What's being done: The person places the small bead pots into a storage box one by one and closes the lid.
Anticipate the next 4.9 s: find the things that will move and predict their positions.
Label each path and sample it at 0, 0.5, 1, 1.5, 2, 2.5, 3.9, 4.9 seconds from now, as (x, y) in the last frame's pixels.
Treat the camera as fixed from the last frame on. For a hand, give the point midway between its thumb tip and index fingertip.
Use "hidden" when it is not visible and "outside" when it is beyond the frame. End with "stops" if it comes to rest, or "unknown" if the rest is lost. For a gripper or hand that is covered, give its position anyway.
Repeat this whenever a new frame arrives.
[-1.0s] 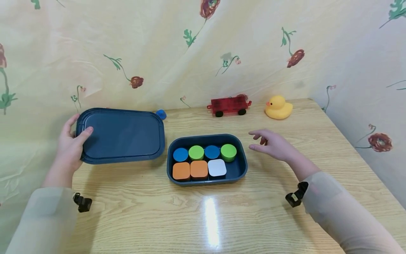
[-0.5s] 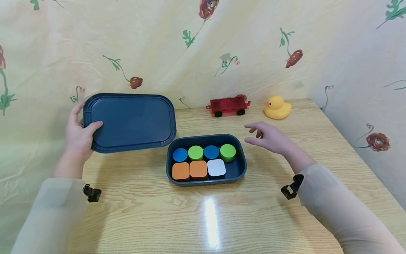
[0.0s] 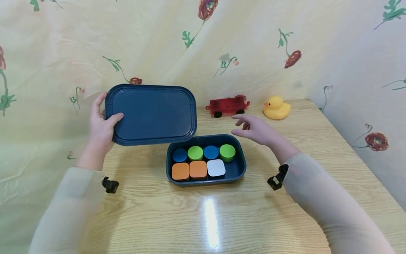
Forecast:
dark blue box lid: (151, 115) (176, 115) (188, 113) (197, 110) (199, 113) (200, 113) (201, 117) (202, 118)
left hand: (122, 101) (146, 101) (159, 102) (167, 104) (169, 107) (170, 107) (175, 121) (174, 122)
right hand: (238, 124) (227, 110) (232, 104) (241, 101) (241, 104) (243, 103) (246, 113) (247, 108)

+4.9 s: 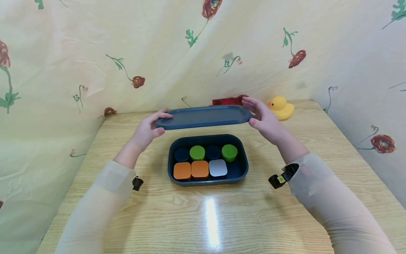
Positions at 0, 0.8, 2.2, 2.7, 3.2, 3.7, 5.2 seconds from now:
dark blue box lid: (204, 117) (206, 126) (208, 146) (207, 151) (207, 156) stops
left hand: (177, 121) (178, 126) (180, 150) (180, 157) stops
right hand: (250, 107) (250, 117) (249, 143) (246, 148) (246, 154) (246, 155) (241, 153)

